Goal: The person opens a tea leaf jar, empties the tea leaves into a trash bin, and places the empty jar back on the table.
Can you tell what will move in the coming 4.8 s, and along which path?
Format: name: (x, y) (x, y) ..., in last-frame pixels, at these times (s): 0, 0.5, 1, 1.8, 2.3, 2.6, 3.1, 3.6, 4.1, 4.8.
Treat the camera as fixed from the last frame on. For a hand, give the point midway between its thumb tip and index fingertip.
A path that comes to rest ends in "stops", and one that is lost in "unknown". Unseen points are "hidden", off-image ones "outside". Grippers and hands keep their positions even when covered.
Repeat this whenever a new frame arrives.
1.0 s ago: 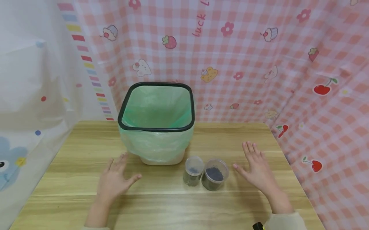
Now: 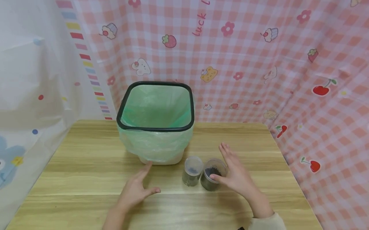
tall clear plastic tea jar: (191, 174) (191, 174) (191, 174) (189, 174) (187, 171) (189, 171) (191, 174) (191, 176) (191, 179) (189, 192)
clear round jar lid: (193, 165) (193, 165) (193, 165) (192, 166) (194, 165) (197, 166) (199, 167) (200, 168) (199, 171) (201, 179)
left hand: (156, 172) (172, 173) (184, 171) (189, 167) (190, 167) (192, 169) (195, 170) (196, 171) (197, 174) (199, 184)
right hand: (213, 159) (201, 161) (193, 161) (186, 163) (188, 160) (189, 159) (191, 158) (191, 160) (190, 165) (189, 175)

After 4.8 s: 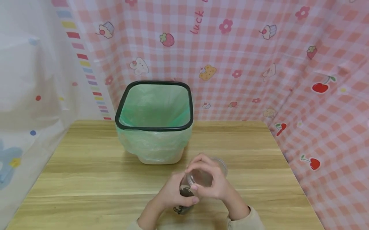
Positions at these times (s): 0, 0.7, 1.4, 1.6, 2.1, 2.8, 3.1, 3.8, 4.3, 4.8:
tall clear plastic tea jar: (188, 191) (184, 174) (184, 176) (184, 177) (182, 192) (183, 175) (182, 175) (181, 183) (177, 199) (183, 173)
clear round jar lid: (200, 178) (193, 166) (195, 168) (195, 169) (195, 178) (191, 167) (191, 167) (191, 174) (193, 185) (189, 165)
left hand: (198, 183) (188, 166) (190, 171) (190, 173) (191, 185) (190, 171) (189, 169) (189, 176) (188, 190) (189, 168)
right hand: (188, 175) (190, 161) (188, 165) (186, 167) (186, 174) (196, 160) (191, 163) (189, 169) (192, 179) (196, 157)

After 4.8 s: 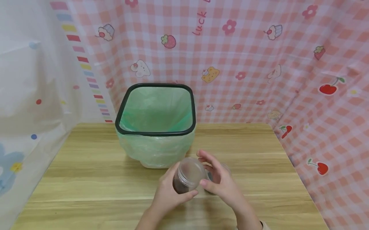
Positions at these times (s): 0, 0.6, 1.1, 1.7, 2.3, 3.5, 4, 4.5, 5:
tall clear plastic tea jar: (185, 179) (188, 183) (187, 202) (185, 183) (185, 187) (184, 184) (183, 194) (182, 204) (182, 189)
clear round jar lid: (191, 171) (197, 176) (199, 191) (193, 174) (194, 178) (193, 176) (195, 186) (196, 194) (191, 180)
left hand: (192, 173) (194, 177) (196, 194) (191, 178) (191, 180) (191, 178) (193, 187) (192, 197) (190, 183)
right hand: (198, 162) (191, 171) (192, 184) (199, 166) (192, 172) (193, 171) (193, 180) (195, 187) (196, 171)

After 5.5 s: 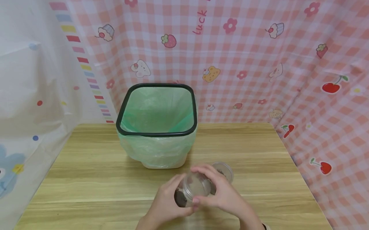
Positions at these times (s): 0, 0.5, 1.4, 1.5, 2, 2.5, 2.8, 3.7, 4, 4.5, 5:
tall clear plastic tea jar: (186, 193) (186, 198) (184, 191) (183, 192) (167, 189) (158, 187) (157, 187) (155, 186) (154, 184) stops
clear round jar lid: (197, 185) (199, 191) (195, 177) (196, 176) (196, 182) (187, 192) (186, 197) (188, 199) stops
left hand: (194, 187) (196, 191) (191, 185) (190, 186) (175, 183) (166, 182) (165, 181) (163, 181) (162, 179) (162, 179) (158, 177)
right hand: (190, 181) (194, 186) (191, 172) (192, 170) (189, 177) (181, 187) (182, 190) (182, 194) (181, 196) (180, 181) (190, 157)

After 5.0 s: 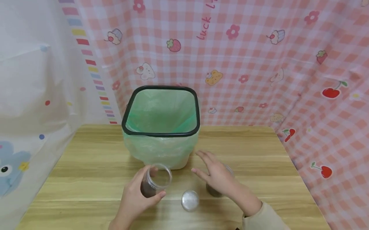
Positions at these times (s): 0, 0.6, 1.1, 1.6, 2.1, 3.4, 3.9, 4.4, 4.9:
tall clear plastic tea jar: (154, 182) (144, 176) (130, 163) (120, 137) (127, 112) (136, 103) (140, 101) stops
left hand: (161, 177) (152, 171) (137, 158) (128, 136) (135, 113) (144, 104) (146, 103) (145, 101) (144, 104)
right hand: (193, 158) (198, 117) (194, 119) stops

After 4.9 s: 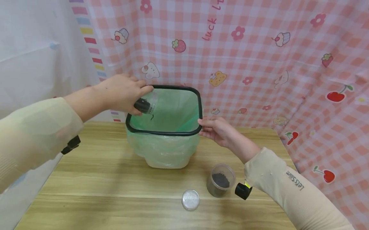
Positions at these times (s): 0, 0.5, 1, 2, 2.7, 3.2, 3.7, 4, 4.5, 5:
tall clear plastic tea jar: (142, 98) (143, 98) (143, 96) (145, 98) (146, 99) (146, 98) (145, 97) (146, 97) (145, 96) (151, 101)
left hand: (148, 103) (148, 102) (147, 101) (149, 103) (151, 104) (150, 106) (150, 105) (149, 105) (153, 102) (160, 108)

